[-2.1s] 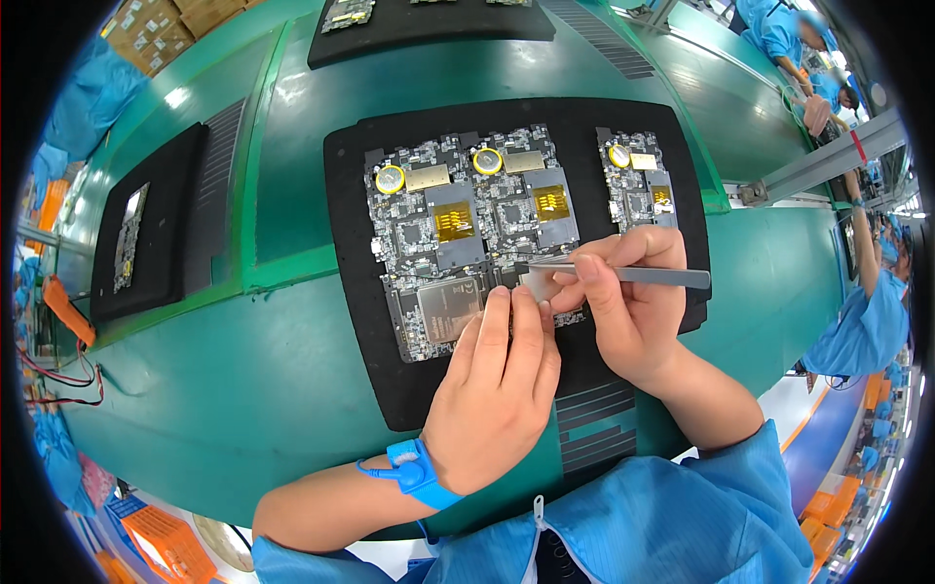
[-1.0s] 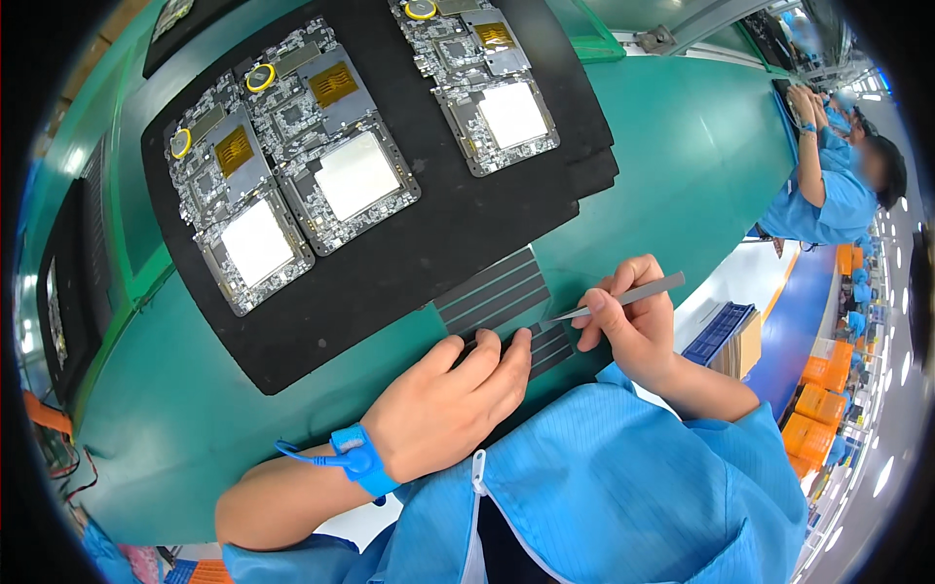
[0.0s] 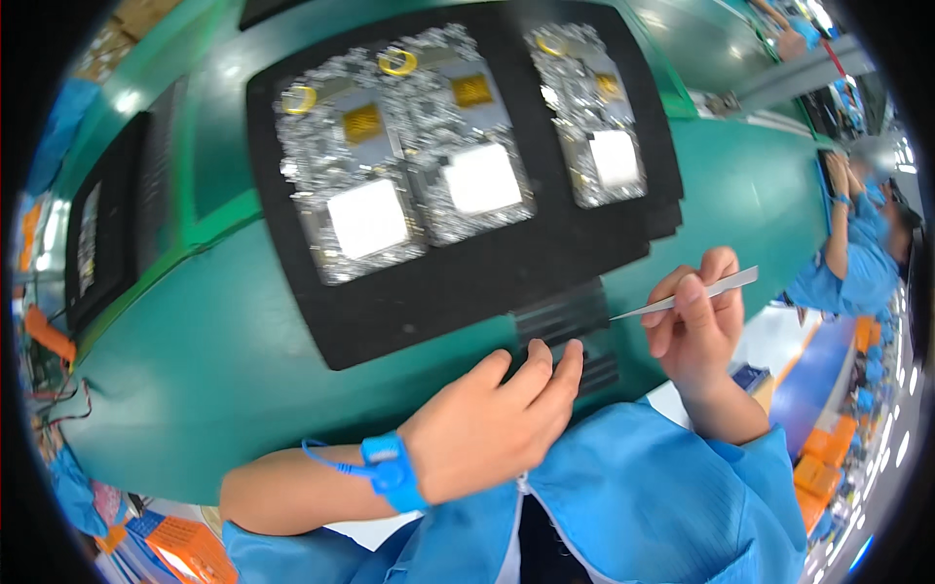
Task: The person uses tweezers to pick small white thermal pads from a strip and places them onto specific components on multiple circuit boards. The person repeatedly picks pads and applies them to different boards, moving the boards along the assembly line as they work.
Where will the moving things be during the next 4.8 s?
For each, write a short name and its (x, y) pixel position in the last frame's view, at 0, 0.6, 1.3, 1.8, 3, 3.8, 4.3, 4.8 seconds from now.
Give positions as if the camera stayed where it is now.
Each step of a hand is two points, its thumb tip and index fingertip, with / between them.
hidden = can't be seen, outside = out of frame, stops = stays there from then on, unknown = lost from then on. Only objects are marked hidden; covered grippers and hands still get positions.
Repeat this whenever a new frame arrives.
metal tweezers: (687, 296) (467, 130) (478, 127) (482, 157) (739, 165) (760, 197) (743, 223) (718, 256)
black foam tray with circuit boards: (467, 175) (467, 175) (467, 175) (467, 175) (467, 175) (668, 211) (760, 225) (760, 224)
clear sheet of dark pad strips: (570, 339) (570, 339) (570, 339) (570, 339) (570, 339) (570, 339) (570, 339) (596, 329)
small dark square pad: (600, 324) (366, 205) (378, 196) hidden hidden hidden hidden hidden
left hand: (531, 414)/(551, 377) (468, 311)/(426, 249) (462, 310)/(438, 251) (457, 311)/(431, 224) (431, 298)/(395, 225) (566, 319)/(501, 189) (724, 301)/(726, 238) (540, 415)/(571, 364)
right hand: (693, 279)/(706, 274) (428, 117)/(463, 114) (444, 115)/(473, 109) (429, 155)/(462, 142) (733, 140)/(716, 120) (742, 219)/(739, 194) (794, 232)/(800, 232) (850, 193)/(848, 198)

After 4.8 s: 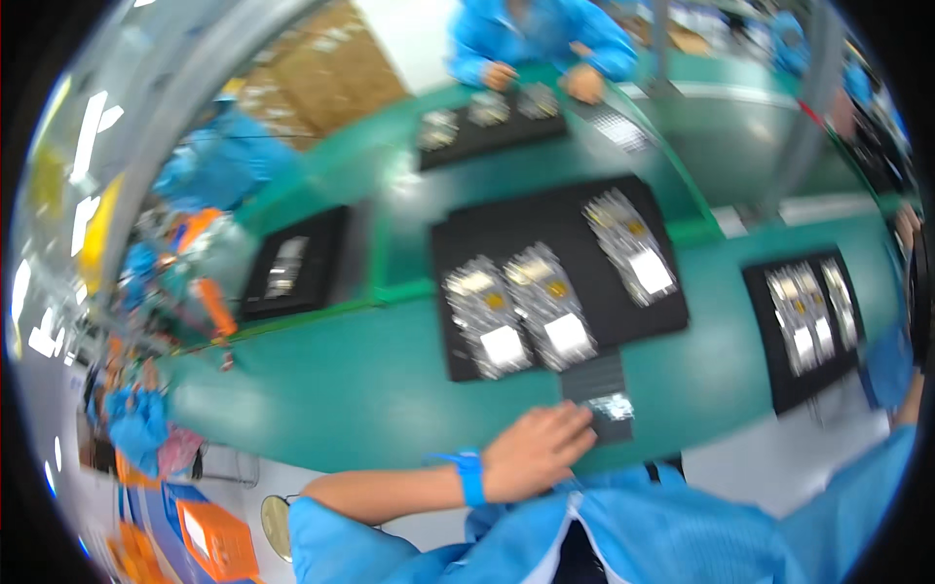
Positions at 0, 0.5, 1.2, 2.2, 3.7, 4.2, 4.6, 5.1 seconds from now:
metal tweezers: (721, 350) (674, 385) (659, 397) (698, 227) (665, 261) (669, 267) (666, 277) (674, 281)
small dark square pad: hidden hidden (601, 413) (661, 240) (615, 287) hidden hidden hidden
left hand: (565, 475)/(592, 435) (577, 457)/(595, 432) (573, 457)/(589, 439) (655, 326)/(660, 289) (622, 356)/(622, 315) (625, 357)/(625, 311) (624, 359)/(624, 313) (618, 375)/(620, 327)
right hand: (902, 247)/(902, 255) (679, 363)/(669, 384) (645, 389)/(655, 394) (710, 205)/(702, 214) (662, 241)/(666, 246) (662, 252)/(674, 248) (652, 272)/(667, 263) (664, 273)/(677, 263)

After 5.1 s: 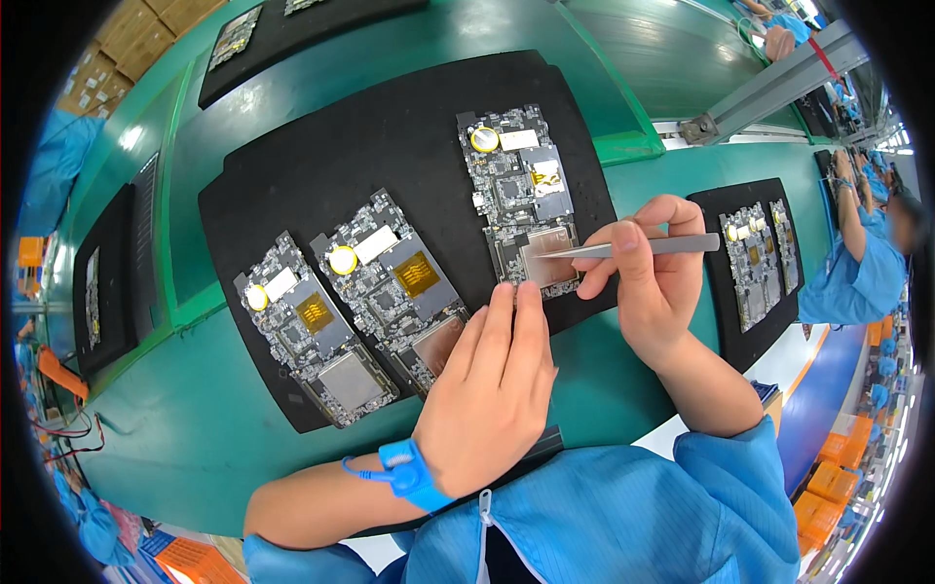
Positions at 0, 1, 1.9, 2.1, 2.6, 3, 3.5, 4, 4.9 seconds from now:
metal tweezers: (628, 248) (611, 277) (585, 413) (589, 411) (561, 321) (493, 289) (492, 286) (496, 298) (546, 371)
small dark square pad: hidden hidden (508, 434) (510, 433) (477, 368) (424, 344) (425, 343) (422, 341) (417, 339)
left hand: (537, 377)/(535, 314) (537, 348)/(535, 280) (501, 476)/(504, 456) (501, 475)/(504, 457) (469, 434)/(464, 401) (442, 407)/(445, 375) (442, 415)/(447, 372) (445, 401)/(440, 368) (464, 482)/(469, 443)
right hand: (613, 236)/(632, 216) (579, 263)/(597, 247) (571, 410)/(588, 396) (574, 408)/(590, 392) (566, 295)/(572, 285) (479, 267)/(494, 249) (474, 269)/(493, 253) (472, 292)/(495, 276) (532, 366)/(558, 340)

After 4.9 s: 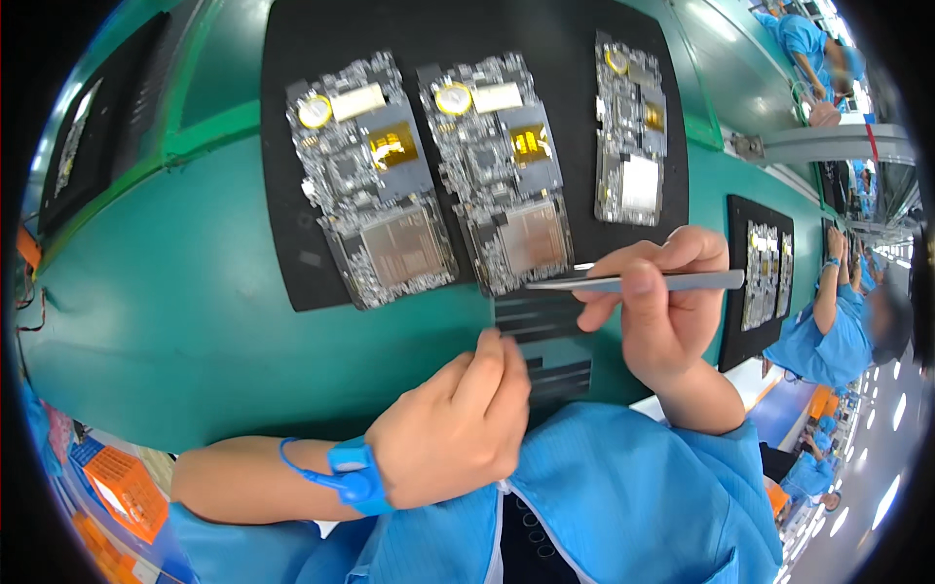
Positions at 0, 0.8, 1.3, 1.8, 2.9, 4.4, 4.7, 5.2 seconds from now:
metal tweezers: (637, 283) (618, 354) (612, 249) (481, 179) (491, 190) hidden (713, 199) (727, 267)
black foam tray with circuit boards: (482, 139) (482, 139) (482, 139) (482, 139) (482, 139) (498, 124) (528, 151) (758, 274)
small dark square pad: hidden (533, 361) (503, 279) (380, 233) hidden hidden hidden hidden
left hand: (484, 408)/(502, 361) (489, 422)/(513, 389) (447, 364)/(444, 307) (419, 313)/(406, 271) (404, 296)/(409, 265) (297, 256)/(264, 195) (272, 250)/(241, 164) (725, 358)/(726, 283)
right hand: (627, 273)/(652, 256) (617, 345)/(631, 334) (634, 220)/(639, 213) (467, 145)/(490, 141) (467, 175)/(496, 160) (658, 189)/(667, 177) (681, 223)/(687, 198) (797, 322)/(805, 311)

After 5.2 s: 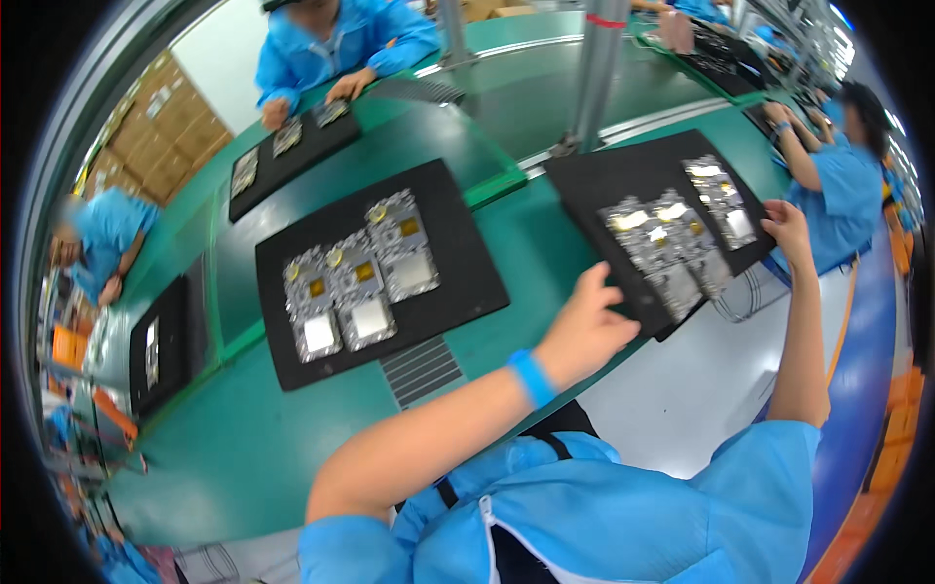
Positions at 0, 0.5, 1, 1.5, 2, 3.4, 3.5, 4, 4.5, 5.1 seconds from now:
metal tweezers: (568, 259) (615, 302) (478, 385) (478, 383) (475, 382) (449, 234) (449, 235) (452, 234) (452, 232) (444, 248)
black foam tray with circuit boards: (669, 226) (649, 228) stops
small dark square pad: hidden hidden (433, 421) (438, 420) (433, 422) (407, 269) (407, 269) hidden hidden hidden
left hand: (634, 328)/(603, 267) (438, 432)/(442, 410) (437, 454)/(431, 435) stops
right hand: (764, 222)/(765, 204) (643, 249)/(610, 303) (459, 387)/(470, 388) (465, 384)/(476, 385) (465, 375)/(471, 371) (442, 217)/(448, 223) (442, 218)/(449, 223) (442, 218)/(449, 222) (442, 222)/(452, 217) (428, 246)/(438, 234)

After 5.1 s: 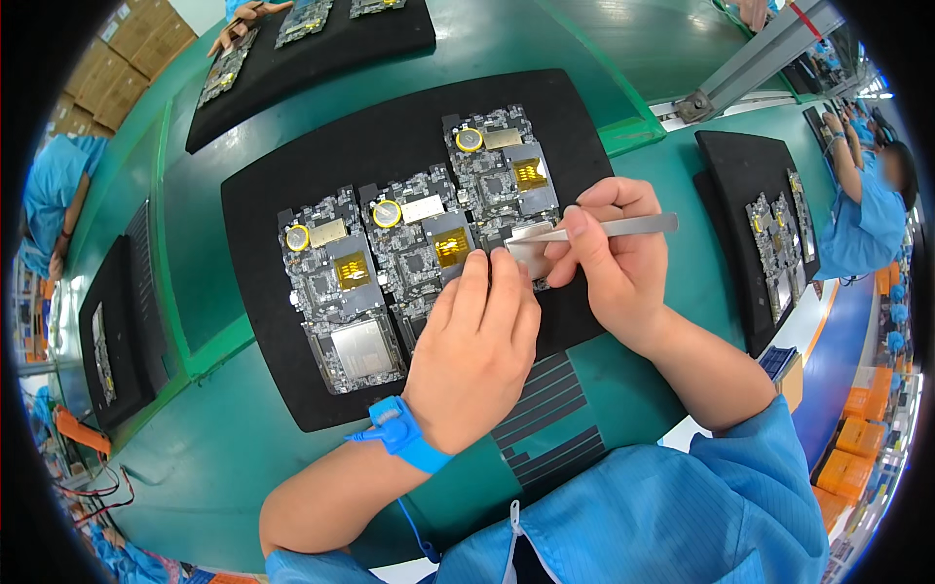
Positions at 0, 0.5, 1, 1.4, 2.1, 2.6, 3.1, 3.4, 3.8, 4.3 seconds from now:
metal tweezers: (595, 229) (607, 223) (610, 433) (603, 427) (543, 265) (534, 259) (532, 256) (538, 279) (540, 288) (532, 290)
small dark square pad: hidden hidden (524, 454) (523, 454) (457, 307) (448, 307) (451, 304) stops
left hand: (517, 330)/(520, 273) (515, 350)/(526, 291) (521, 500)/(522, 480) (520, 496)/(521, 477) (465, 414)/(460, 370) (472, 384)/(467, 356) (469, 377)/(463, 357) (472, 385)/(471, 352) stops
right hand: (571, 221)/(580, 200) (600, 211)/(606, 191) (597, 438)/(607, 416) (588, 436)/(598, 412) (552, 244)/(545, 237) (516, 244)/(519, 231) (515, 240)/(520, 226) (523, 262)/(539, 239) (522, 280)/(543, 257) (505, 286)/(525, 267)

